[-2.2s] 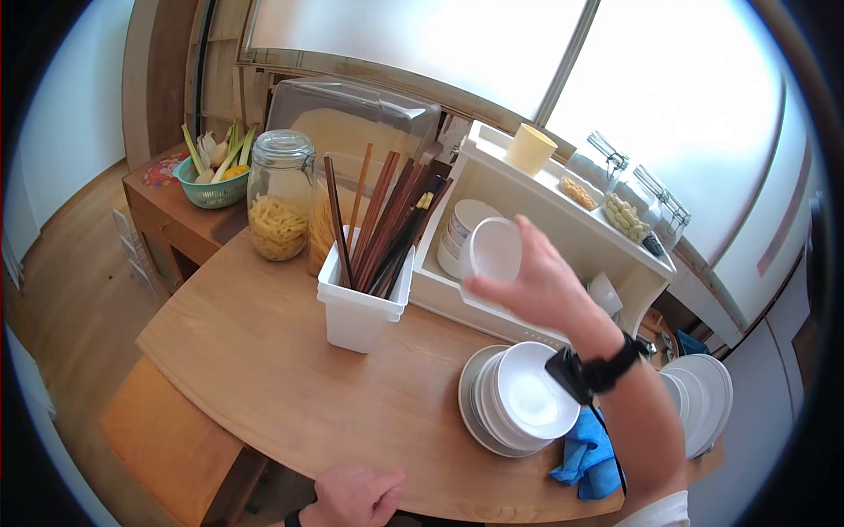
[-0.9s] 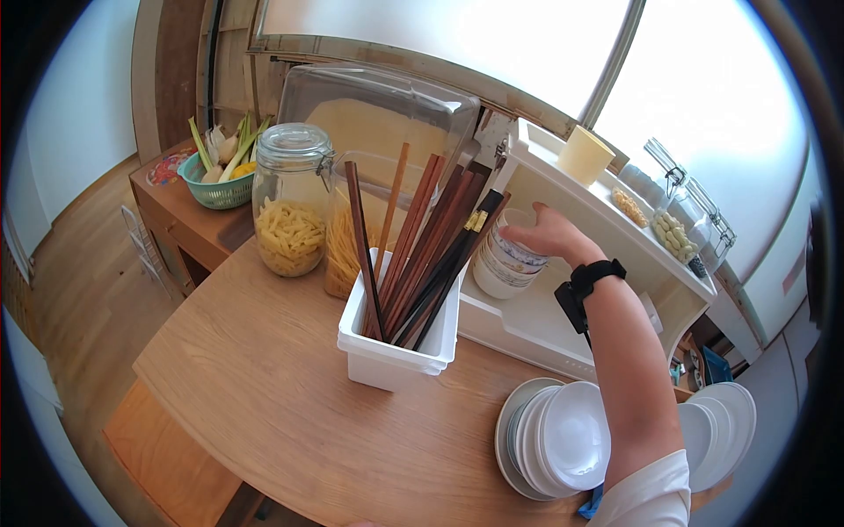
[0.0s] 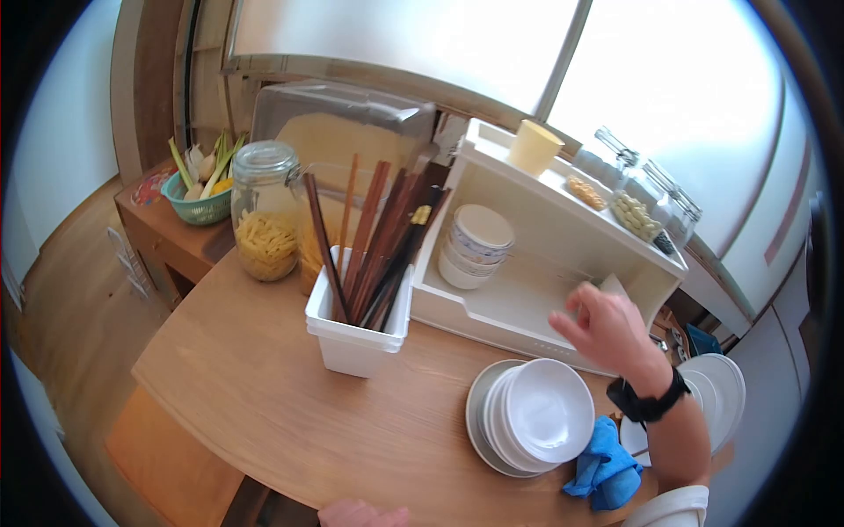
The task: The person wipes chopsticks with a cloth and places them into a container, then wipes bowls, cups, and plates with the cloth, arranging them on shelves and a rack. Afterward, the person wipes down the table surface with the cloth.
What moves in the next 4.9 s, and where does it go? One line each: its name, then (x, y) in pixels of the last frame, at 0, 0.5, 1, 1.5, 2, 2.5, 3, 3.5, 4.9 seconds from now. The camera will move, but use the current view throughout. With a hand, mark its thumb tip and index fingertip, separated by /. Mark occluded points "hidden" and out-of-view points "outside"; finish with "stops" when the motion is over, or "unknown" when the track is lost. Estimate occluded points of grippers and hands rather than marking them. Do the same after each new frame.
shallow white dish: (549, 410) (549, 410) (549, 410) (549, 410) (549, 410) (552, 404) (546, 403) (548, 393) outside
blue cloth: (604, 465) (604, 465) (604, 465) (604, 465) (604, 465) (604, 465) (604, 465) (594, 458) (611, 486)
left hand: (401, 519)/(404, 508) (524, 320)/(499, 290) (496, 247)/(480, 243) (484, 230)/(456, 227) (506, 235)/(478, 233) (539, 402)/(506, 375) (528, 407)/(508, 385) (547, 381)/(530, 362) outside
right hand: (558, 320)/(579, 312) (565, 326)/(566, 306) (519, 279)/(519, 264) (509, 267)/(503, 246) (540, 270)/(537, 260) (601, 406)/(602, 389) (587, 423)/(585, 400) (611, 478)/(630, 447) (604, 489)/(607, 472)

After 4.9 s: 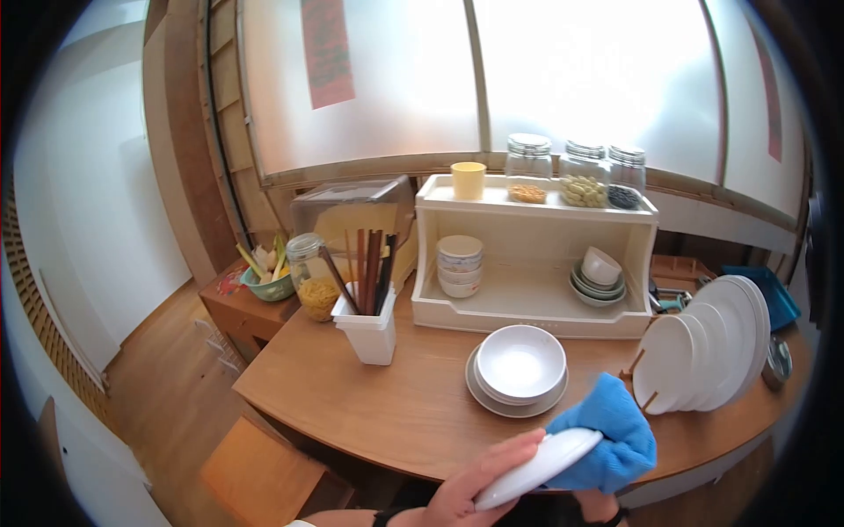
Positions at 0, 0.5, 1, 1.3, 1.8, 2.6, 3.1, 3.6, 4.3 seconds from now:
shallow white dish: (541, 468) (526, 488) (531, 484) (540, 479) (525, 482) (469, 434) (478, 436) (445, 447) (476, 487)
blue cloth: (609, 435) (603, 454) (583, 458) (587, 450) (571, 478) (499, 492) (432, 488) (425, 495) (512, 500)
left hand: (527, 493)/(537, 450) (485, 524)/(497, 483) outside/(481, 490) (480, 526)/(489, 482) (473, 526)/(489, 484) (427, 440)/(444, 416) (475, 451)/(461, 417) (381, 467)/(393, 433) (446, 505)/(461, 462)
right hand: (576, 428)/(584, 413) (562, 442)/(542, 424) (555, 439)/(549, 411) (537, 463)/(544, 431) (538, 468)/(542, 446) (483, 478)/(499, 463) (453, 505)/(453, 458) (454, 513)/(453, 479) (515, 473)/(518, 447)

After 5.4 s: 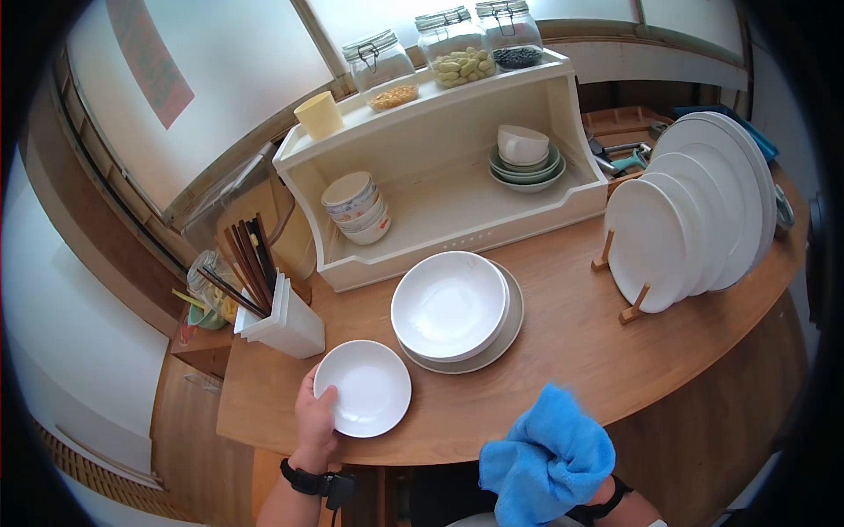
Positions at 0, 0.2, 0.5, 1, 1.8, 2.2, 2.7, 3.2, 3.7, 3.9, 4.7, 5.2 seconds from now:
shallow white dish: (448, 304) (448, 304) (448, 304) (446, 304) (467, 497) outside (500, 518) (515, 505) (514, 502) (488, 511) (488, 505) (494, 487)
blue cloth: (547, 460) (547, 464) (541, 467) (552, 472) (546, 479) (504, 435) (487, 450) (468, 456) (485, 441) (574, 443) (563, 414) (556, 430)
left hand: (334, 387)/(327, 366) (339, 389)/(335, 369) (334, 383)/(321, 358) (409, 313)/(398, 308) (443, 520)/(463, 484) outside outside outside/(442, 526) outside outside outside/(418, 521) outside/(430, 498)
right hand: (519, 459)/(526, 433) (518, 463)/(523, 430) (525, 463)/(525, 437) (523, 469)/(534, 439) (503, 483)/(502, 449) (493, 491)/(478, 464) (555, 499)/(545, 434) (506, 473)/(502, 430) (483, 461)/(481, 425) (487, 460)/(485, 427) (513, 451)/(513, 424) (521, 459)/(515, 424)

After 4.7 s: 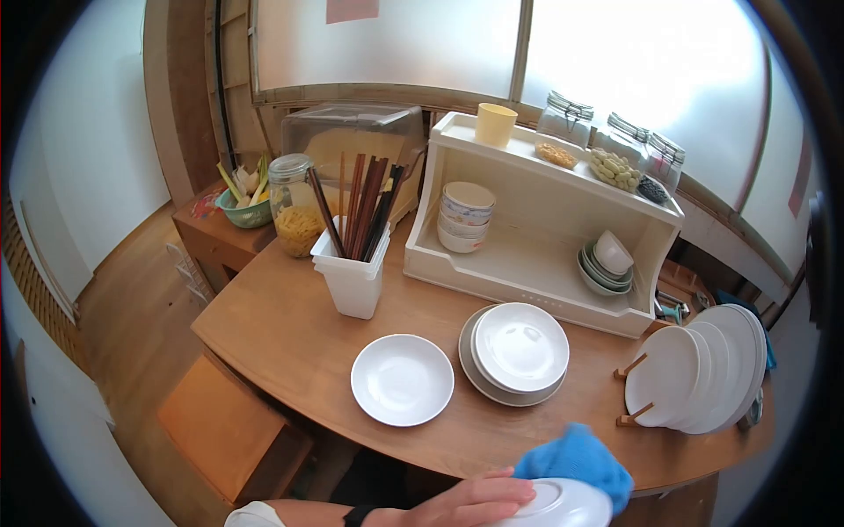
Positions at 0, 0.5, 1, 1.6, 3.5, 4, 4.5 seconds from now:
shallow white dish: (557, 506) (550, 496) (533, 492) (467, 456) (478, 481) (471, 484) (475, 469)
blue cloth: (580, 464) (588, 469) (569, 476) (498, 473) (559, 486) (558, 481) (501, 494)
left hand: outside/(524, 508) outside/(523, 492) outside/(507, 496) (441, 460)/(437, 434) (460, 509)/(474, 468) (443, 499)/(456, 448) (444, 507)/(442, 456)
right hand: (534, 480)/(531, 461) (562, 482)/(554, 458) (542, 487)/(532, 460) (475, 495)/(506, 459) (545, 470)/(554, 448) (533, 462)/(523, 444) (504, 494)/(503, 473)

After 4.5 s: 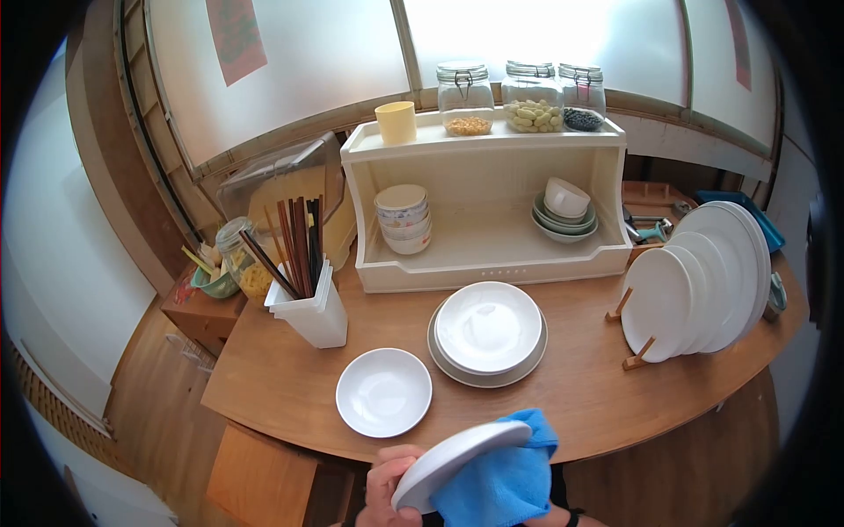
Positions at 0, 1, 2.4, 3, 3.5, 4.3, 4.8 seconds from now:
shallow white dish: (458, 462) (371, 385) (379, 394) stops
flat white plate: (488, 327) (488, 327) (487, 329) (498, 404) (519, 483) (537, 481) (530, 464)
blue cloth: (501, 480) (528, 464) (532, 464) (611, 427) (610, 457) (619, 456) (586, 458)
left hand: (422, 507)/(409, 458) (331, 387)/(330, 366) (445, 325)/(431, 317) (454, 391)/(444, 374) (489, 515)/(506, 475) outside/(469, 500) outside/(462, 509)
right hand: (503, 479)/(498, 459) (530, 450)/(524, 433) (546, 442)/(533, 429) (558, 428)/(557, 408) (578, 440)/(593, 435) (594, 457)/(617, 461) (564, 482)/(589, 488)

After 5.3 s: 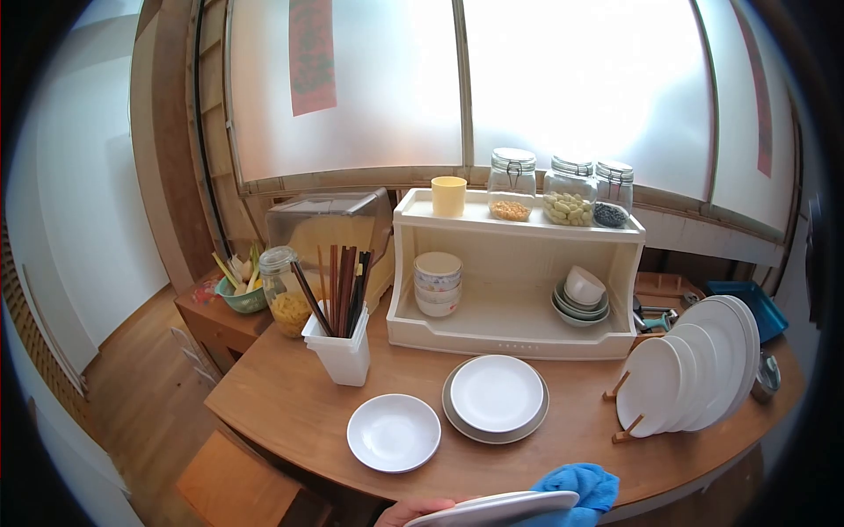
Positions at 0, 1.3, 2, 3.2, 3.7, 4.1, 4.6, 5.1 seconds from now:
flat white plate: (494, 509) (546, 524) (496, 511) (459, 508) (448, 489) (461, 475) (461, 488) (471, 510)
blue cloth: (576, 493) (582, 502) hidden (549, 502) (545, 492) (452, 513) (468, 497) (536, 508)
left hand: outside/(445, 501) outside/(485, 511) outside/(472, 509) outside/(438, 505) (397, 485)/(426, 469) (393, 497)/(420, 485) (383, 509)/(408, 475) outside/(440, 502)
right hand: (539, 520)/(558, 526) (577, 525)/(587, 509) unknown

